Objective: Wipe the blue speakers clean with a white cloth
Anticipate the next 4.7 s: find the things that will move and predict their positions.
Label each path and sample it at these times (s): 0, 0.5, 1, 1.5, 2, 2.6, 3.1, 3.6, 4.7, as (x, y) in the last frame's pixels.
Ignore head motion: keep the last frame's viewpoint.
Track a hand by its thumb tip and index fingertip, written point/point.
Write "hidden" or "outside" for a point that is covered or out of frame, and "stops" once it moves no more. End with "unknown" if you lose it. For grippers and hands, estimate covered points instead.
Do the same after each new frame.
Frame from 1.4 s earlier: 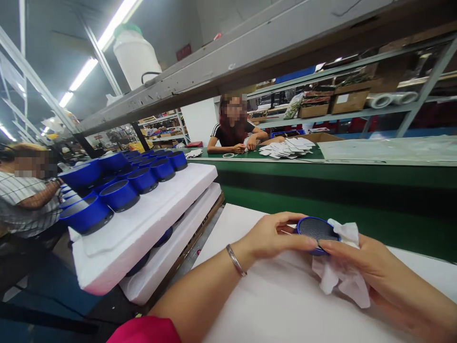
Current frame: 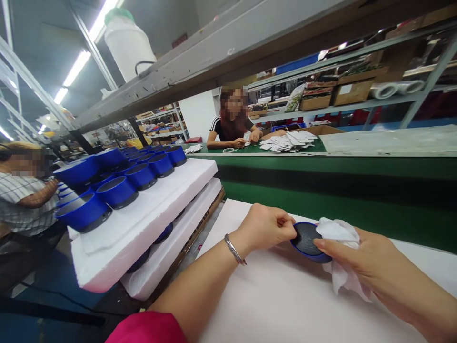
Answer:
round blue speaker: (311, 240) (311, 236) (309, 241) (310, 233) (299, 217) (305, 227) (304, 218) (307, 226) (308, 217)
white cloth: (343, 255) (345, 249) (341, 239) (340, 252) (351, 237) (334, 237) (357, 238) (342, 227) (356, 238)
left hand: (288, 229)/(290, 232) (295, 223)/(293, 228) (291, 234)/(291, 237) (293, 226)/(293, 209) (324, 244)/(301, 201) (329, 252)/(316, 216) (337, 242)/(306, 199) (319, 219)/(312, 212) (309, 204)/(299, 205)
right hand: (311, 235)/(321, 244) (314, 232)/(317, 228) (314, 239)/(317, 234) (316, 232)/(313, 223) (343, 218)/(339, 217) (349, 244)/(316, 230) (360, 226)/(347, 221) (344, 232)/(338, 211) (334, 226)/(331, 220)

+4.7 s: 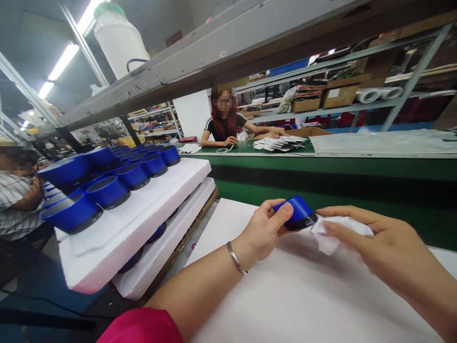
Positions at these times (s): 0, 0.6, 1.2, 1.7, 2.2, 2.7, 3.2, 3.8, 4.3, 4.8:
round blue speaker: (296, 213) (298, 215) (298, 214) (296, 213) (297, 214) (288, 217) (282, 217) (306, 223) (304, 218) (299, 213)
white cloth: (338, 232) (341, 252) (348, 244) (372, 292) (335, 235) (312, 231) (299, 235) (341, 238) (336, 241) (331, 236)
left hand: (296, 201)/(288, 203) (307, 211)/(289, 200) (314, 213)/(288, 199) (309, 209)/(286, 197) (303, 207)/(291, 201) (306, 210)/(292, 206) (312, 220)/(294, 207) (333, 264)/(305, 203) (327, 250)/(304, 203) (321, 240)/(299, 193)
right hand: (319, 222)/(317, 216) (319, 241)/(325, 250) (327, 230)/(324, 230) (358, 244)/(371, 251) (327, 220)/(325, 213) (318, 223)/(306, 218) (302, 223)/(299, 219) (326, 212)/(326, 209) (323, 212)/(320, 215) (315, 227)/(312, 214)

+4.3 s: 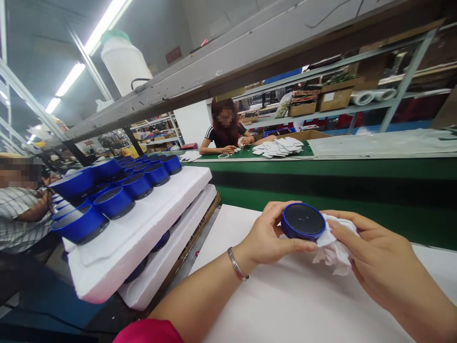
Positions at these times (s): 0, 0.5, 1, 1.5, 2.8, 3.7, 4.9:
round blue speaker: (303, 222) (298, 218) (288, 221) (292, 226) (304, 240) stops
white cloth: (336, 245) (331, 239) (321, 238) (339, 235) (339, 235) (348, 263) (348, 263)
left hand: (326, 253)/(303, 207) (320, 244)/(297, 197) (292, 212)/(293, 196) (278, 202)/(301, 219) (330, 269)/(306, 228) (332, 279)/(307, 234) (332, 284)/(308, 236)
right hand: (321, 216)/(319, 219) (314, 231)/(312, 218) (310, 241)/(303, 220) (322, 222)/(320, 209) (325, 221)/(326, 217) (318, 223)/(321, 239) (325, 230)/(325, 241)

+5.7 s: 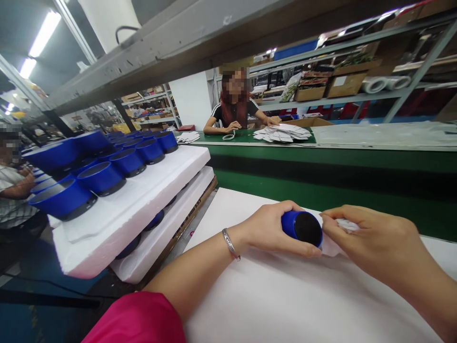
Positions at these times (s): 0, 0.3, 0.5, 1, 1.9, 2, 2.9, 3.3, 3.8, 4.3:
round blue speaker: (302, 228) (304, 228) (304, 228) (303, 228) (303, 227) (306, 225) (326, 218) (324, 218) (314, 224) (335, 217)
white cloth: (333, 236) (341, 248) (343, 251) (336, 244) (338, 239) (345, 245) (327, 263) (319, 257) (313, 259) (310, 257)
left hand: (325, 263)/(305, 222) (328, 264)/(302, 215) (327, 267)/(303, 216) (326, 261)/(299, 217) (323, 264)/(304, 217) (325, 260)/(309, 214) (320, 230)/(304, 222) (316, 232)/(304, 224) (298, 227)/(295, 227) (299, 209)/(285, 213)
right hand: (330, 219)/(327, 225) (326, 212)/(322, 224) (320, 218)/(320, 230) (324, 221)/(320, 226) (331, 218)/(327, 226) (330, 220)/(322, 220) (310, 222)/(315, 202) (311, 218)/(320, 201) (308, 216)/(315, 204) (301, 217)/(331, 202)

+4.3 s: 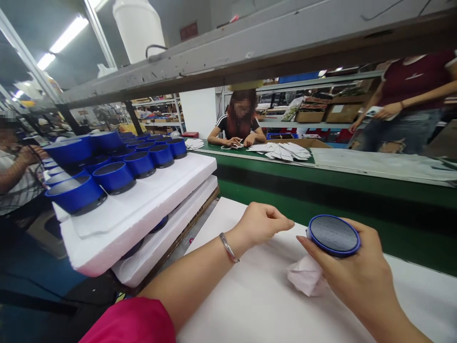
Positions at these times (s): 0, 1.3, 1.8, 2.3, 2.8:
round blue speaker: (333, 236) (293, 229) (349, 181) (372, 179) (425, 225)
white cloth: (308, 274) (296, 278) (297, 286) (289, 276) (291, 289)
left hand: (299, 226)/(286, 229) (316, 235)/(296, 213) (361, 183)/(350, 171) (385, 171)/(375, 170) (455, 215)/(434, 212)
right hand: (301, 234)/(329, 222) (286, 246)/(294, 222) (291, 244)/(285, 236) (288, 249)/(279, 247) (287, 246)/(280, 245)

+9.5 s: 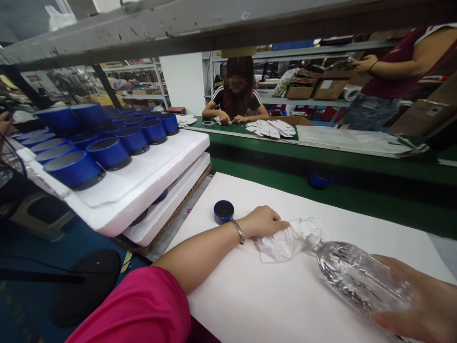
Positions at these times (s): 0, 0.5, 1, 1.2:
white cloth: (287, 241) (295, 239) (318, 244) (316, 251)
left hand: (296, 227)/(272, 229) (276, 234)/(306, 221) (314, 234)/(309, 229) (345, 246)/(307, 219)

